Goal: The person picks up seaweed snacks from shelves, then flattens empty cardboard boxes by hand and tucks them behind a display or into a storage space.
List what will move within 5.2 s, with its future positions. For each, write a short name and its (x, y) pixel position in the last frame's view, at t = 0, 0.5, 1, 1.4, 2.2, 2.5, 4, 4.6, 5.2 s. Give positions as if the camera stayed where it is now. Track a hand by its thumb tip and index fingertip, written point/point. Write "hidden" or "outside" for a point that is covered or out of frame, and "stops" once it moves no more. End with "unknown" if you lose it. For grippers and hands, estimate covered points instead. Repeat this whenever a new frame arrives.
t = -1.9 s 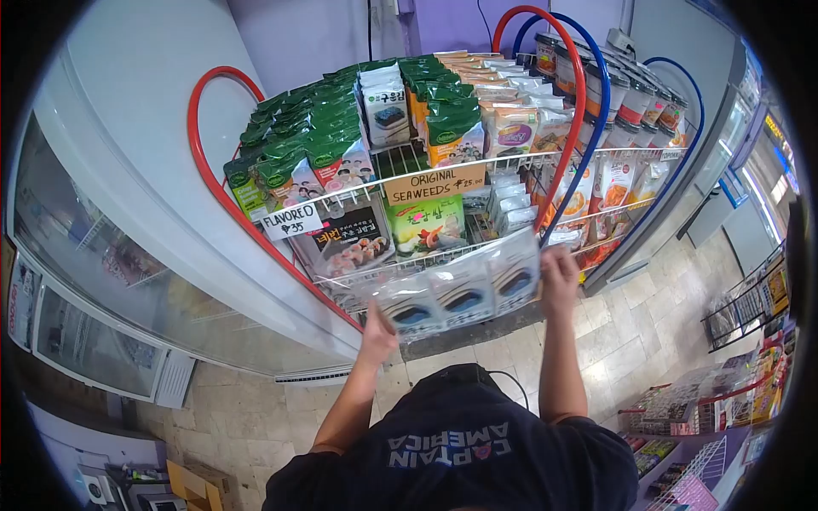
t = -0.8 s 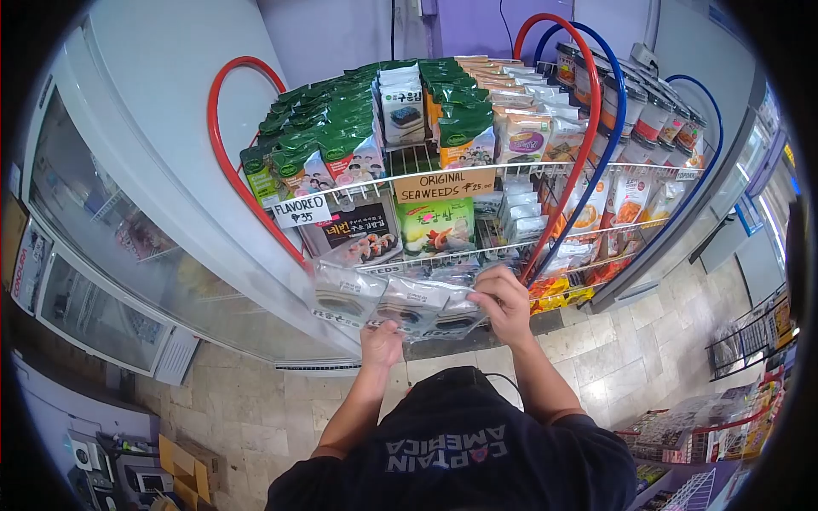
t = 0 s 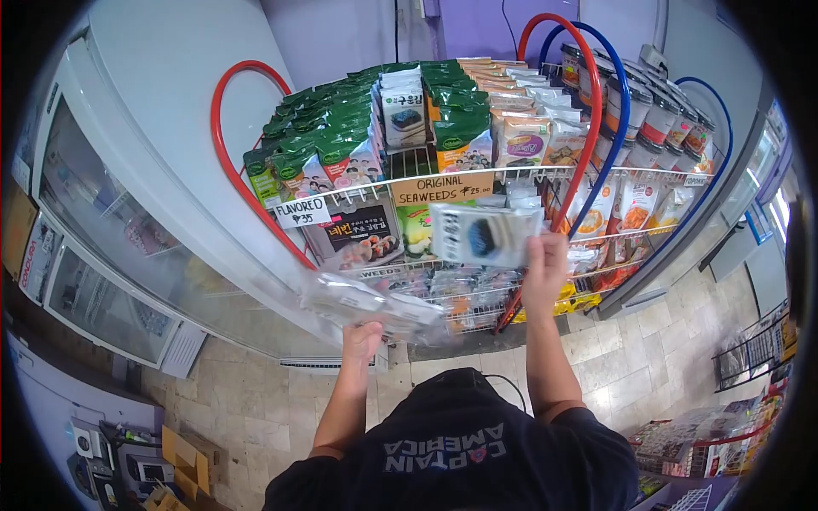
white seaweed snack pack: (483, 236) (404, 240) (411, 236) (406, 68) (404, 119) stops
white seaweed snack pack: (339, 296) (345, 277) (396, 277) (332, 274) (353, 213) (361, 211) (389, 256) (393, 249) (390, 260)
white seaweed snack pack: (405, 314) (416, 284) hidden hidden (405, 239) (411, 240) (389, 312) (390, 306) (374, 306)
clear plastic wrapper: (376, 307) (383, 280) (412, 282) (360, 281) (382, 230) (389, 230) (388, 282) (389, 277) (376, 279)
left hand: (379, 325)/(375, 295) (368, 295)/(375, 263) (401, 305)/(395, 246) (354, 279)/(369, 240) (385, 249)/(375, 229) (391, 251)/(380, 229) (376, 301)/(361, 249) (377, 299)/(361, 248) (366, 298)/(343, 249)
right hand: (533, 239)/(534, 244) (448, 259)/(454, 258) (424, 252)/(407, 209) (420, 76)/(428, 33) (400, 189)/(392, 183) (403, 192)/(394, 173) (415, 219)/(411, 211) (416, 254)/(425, 216) (415, 263)/(426, 238)

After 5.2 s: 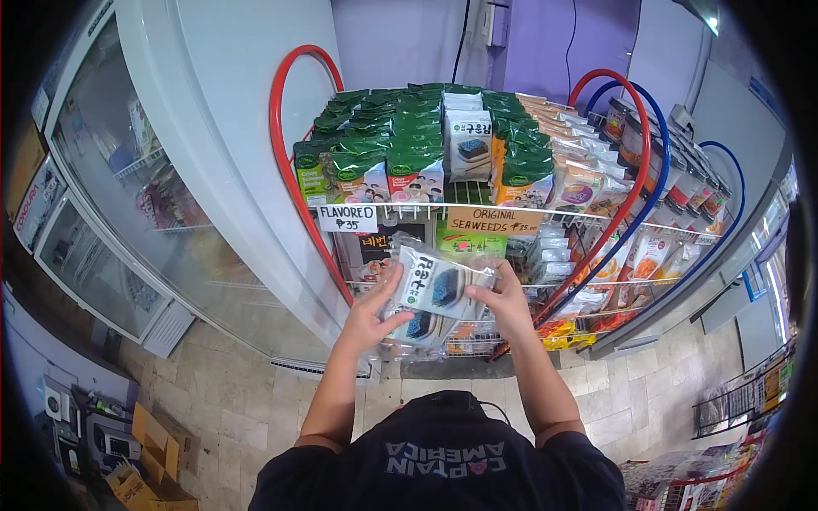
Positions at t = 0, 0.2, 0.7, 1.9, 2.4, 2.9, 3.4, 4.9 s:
white seaweed snack pack: (441, 284) (466, 291) (447, 272) (464, 162) (472, 161) (472, 161) hidden hidden
white seaweed snack pack: (419, 327) (394, 312) (424, 331) (407, 291) (432, 290) (518, 244) (458, 290) (468, 172)
clear plastic wrapper: (426, 300) (393, 290) (416, 325) (398, 274) (418, 267) (393, 296) (411, 316) (357, 333)
left hand: (410, 318)/(397, 266) (390, 304)/(365, 254) (427, 328)/(452, 303) (384, 287)/(362, 241) (407, 285)/(380, 234) (364, 286)/(373, 262) (449, 311)/(440, 279) (337, 305)/(342, 303)
right hand: (468, 290)/(479, 267) (488, 301)/(501, 262) (459, 290)/(472, 252) (470, 158)/(471, 141) (469, 285)/(467, 265) (524, 272)/(529, 241) (472, 307)/(462, 261) (357, 357)/(329, 320)

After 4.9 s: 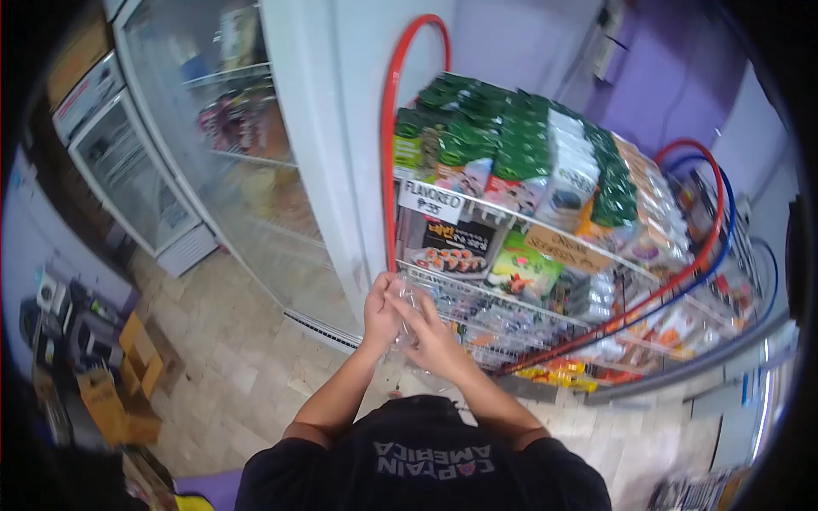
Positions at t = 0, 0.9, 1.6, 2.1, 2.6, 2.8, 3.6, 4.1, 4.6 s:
clear plastic wrapper: (412, 319) (157, 330) (75, 368) hidden hidden hidden hidden hidden hidden
left hand: (398, 285)/(403, 284) (160, 327)/(158, 315) (78, 369)/(74, 370) unknown
right hand: (403, 344)/(391, 300) (167, 336)/(148, 331) (83, 369)/(68, 368) unknown

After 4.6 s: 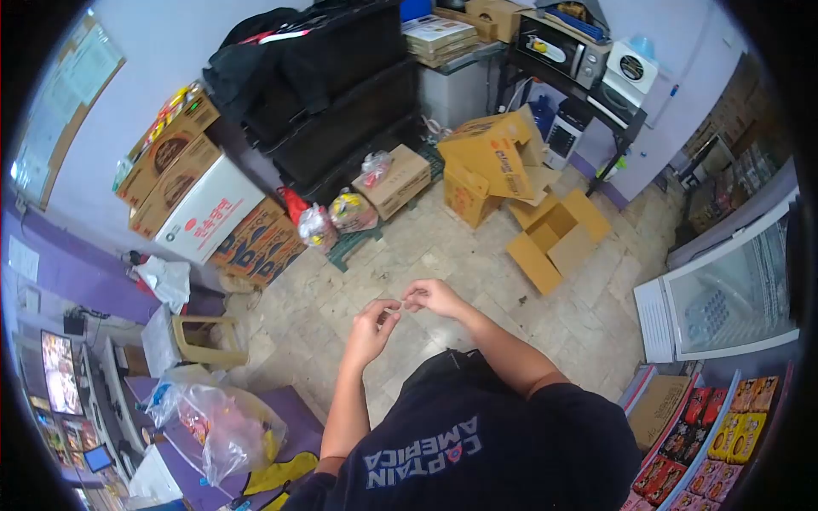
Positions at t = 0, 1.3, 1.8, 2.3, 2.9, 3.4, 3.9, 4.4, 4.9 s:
yellow Jin Ramen cardboard box: (492, 156) (491, 146) (516, 114) (471, 84) (441, 111) (402, 145) (390, 184) (390, 160) (404, 146)
left hand: (398, 316)/(396, 306) (431, 141)/(429, 141) (460, 138)/(461, 141) (412, 130)/(424, 128) (410, 88)/(393, 90) (368, 119)/(353, 127) (364, 173)/(353, 175) (386, 142)/(372, 149) (402, 131)/(386, 145)
right hand: (408, 298)/(403, 298) (507, 142)/(511, 142) (540, 63)/(542, 63) (581, 36)/(579, 31) (522, 95)/(522, 92) (463, 120)/(462, 117) (430, 122)/(431, 120) (404, 100)/(405, 113) (416, 111)/(401, 113)

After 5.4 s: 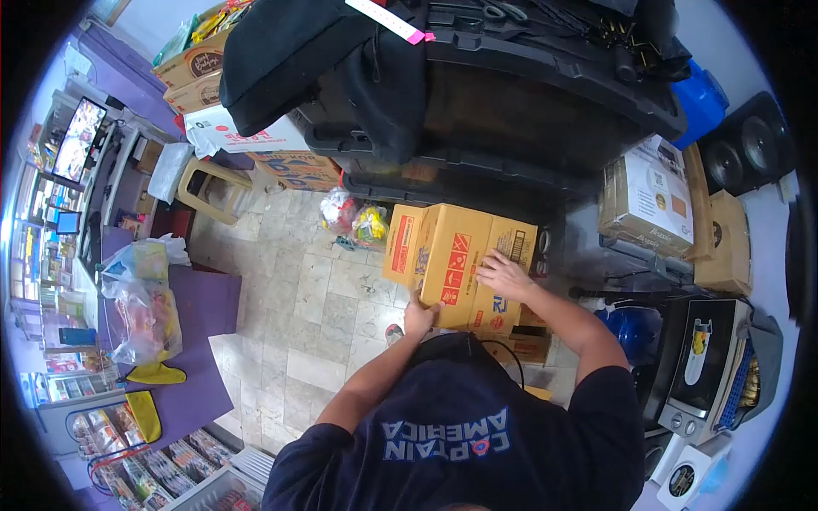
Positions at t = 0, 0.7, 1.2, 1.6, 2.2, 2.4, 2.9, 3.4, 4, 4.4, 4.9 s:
yellow Jin Ramen cardboard box: (470, 268) (473, 258) (475, 253) (474, 253) (478, 270) (475, 289) (478, 281) (481, 277) (479, 274) (475, 264) (460, 260)
left hand: (441, 304)/(421, 291) (445, 288)/(428, 285) (449, 284)/(432, 280) (448, 281)/(432, 279) (454, 281)/(440, 267) (461, 301)/(448, 284) (476, 315)/(489, 290) (479, 301)/(488, 272) (475, 284)/(482, 255) (478, 259)/(488, 241) (455, 255)/(459, 238)
right hand: (492, 284)/(480, 277) (501, 267)/(492, 266) (498, 260)/(494, 262) (496, 261)/(496, 261) (509, 216)/(508, 207) (505, 260)/(511, 232) (515, 271)/(514, 254) (523, 293)/(512, 290) (505, 287)/(500, 283) (492, 275)/(491, 275) (517, 273)/(516, 270)

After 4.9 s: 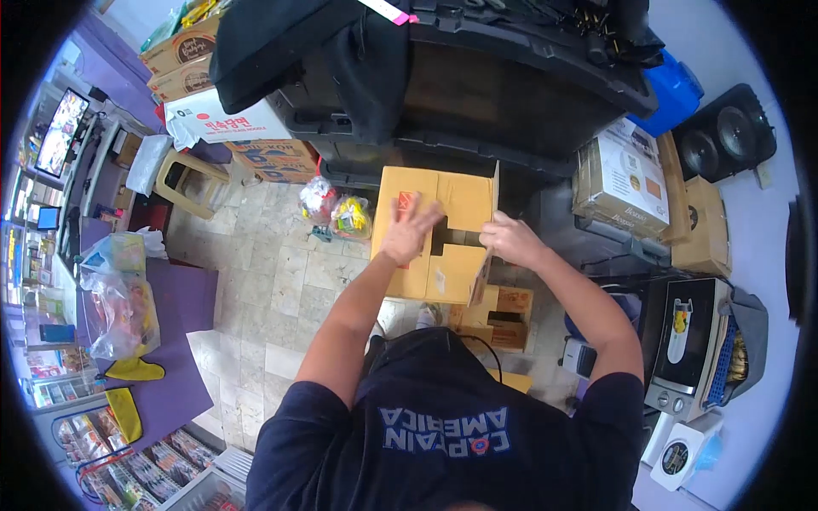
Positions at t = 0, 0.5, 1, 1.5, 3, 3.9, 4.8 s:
yellow Jin Ramen cardboard box: (437, 236) (426, 258) (286, 356) (230, 376) (220, 352) (241, 343) (232, 354)
left hand: (432, 232)/(436, 217) (437, 256)/(417, 254) (333, 356)/(311, 348) (247, 360)/(244, 361) (236, 367)/(239, 377) (273, 363)/(252, 358) (277, 365)/(260, 366)
right hand: (495, 246)/(494, 243) (560, 236)/(561, 232) (339, 357)/(336, 341) (233, 336)/(226, 318) (229, 316)/(228, 302) (204, 282)/(229, 262) (209, 272)/(231, 265)

